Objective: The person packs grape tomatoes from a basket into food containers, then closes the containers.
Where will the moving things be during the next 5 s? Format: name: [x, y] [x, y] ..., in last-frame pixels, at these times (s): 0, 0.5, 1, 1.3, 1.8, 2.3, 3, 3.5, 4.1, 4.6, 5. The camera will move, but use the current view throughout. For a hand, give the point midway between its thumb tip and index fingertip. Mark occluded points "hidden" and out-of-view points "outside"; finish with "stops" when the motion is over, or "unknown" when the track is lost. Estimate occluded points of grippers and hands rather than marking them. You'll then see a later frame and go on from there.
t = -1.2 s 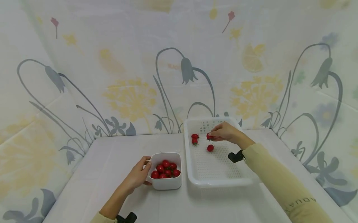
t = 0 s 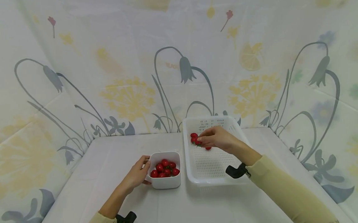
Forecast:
red grape tomato: [198, 142] [180, 150] [166, 155] [161, 157] [157, 160] stops
right hand: [199, 139] [181, 149] [167, 153] [161, 155] [157, 158] [157, 159] [158, 157] [170, 147] [199, 138] [209, 136] [213, 138]

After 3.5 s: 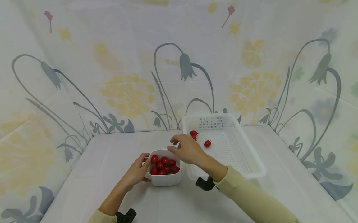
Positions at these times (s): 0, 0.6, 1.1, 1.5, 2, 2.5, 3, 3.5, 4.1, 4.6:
red grape tomato: [208, 144] [208, 144] [208, 144] [208, 144] [208, 144] [208, 144] [206, 145] [205, 142] [202, 141] [200, 143]
right hand: [170, 145] [199, 136] [209, 134] [213, 136] [212, 140] [209, 143] [206, 143] [205, 140] [202, 139] [200, 140]

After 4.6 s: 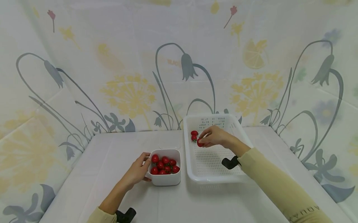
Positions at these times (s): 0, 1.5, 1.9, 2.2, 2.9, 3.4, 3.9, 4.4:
red grape tomato: [200, 143] [171, 157] [165, 161] [165, 162] [165, 163] hidden hidden hidden
right hand: [201, 140] [172, 156] [166, 160] [164, 162] [165, 166] [174, 153] [188, 142] [197, 133]

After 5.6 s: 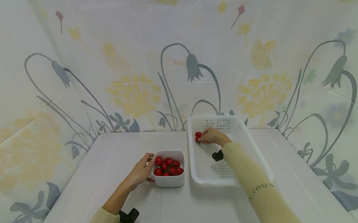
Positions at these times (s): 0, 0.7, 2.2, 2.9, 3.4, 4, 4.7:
red grape tomato: [198, 139] [198, 141] [198, 137] [189, 146] [177, 156] [170, 160] [171, 161]
right hand: [201, 138] [199, 140] [200, 137] [191, 146] [178, 156] [170, 159] [170, 163]

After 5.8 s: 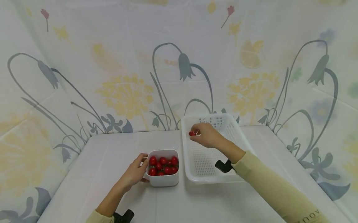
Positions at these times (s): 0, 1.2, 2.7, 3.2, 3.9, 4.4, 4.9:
red grape tomato: [192, 134] [192, 134] [190, 138] [190, 140] [182, 147] [172, 155] [168, 159]
right hand: [192, 136] [196, 131] [191, 138] [190, 140] [184, 148] [173, 154] [168, 159]

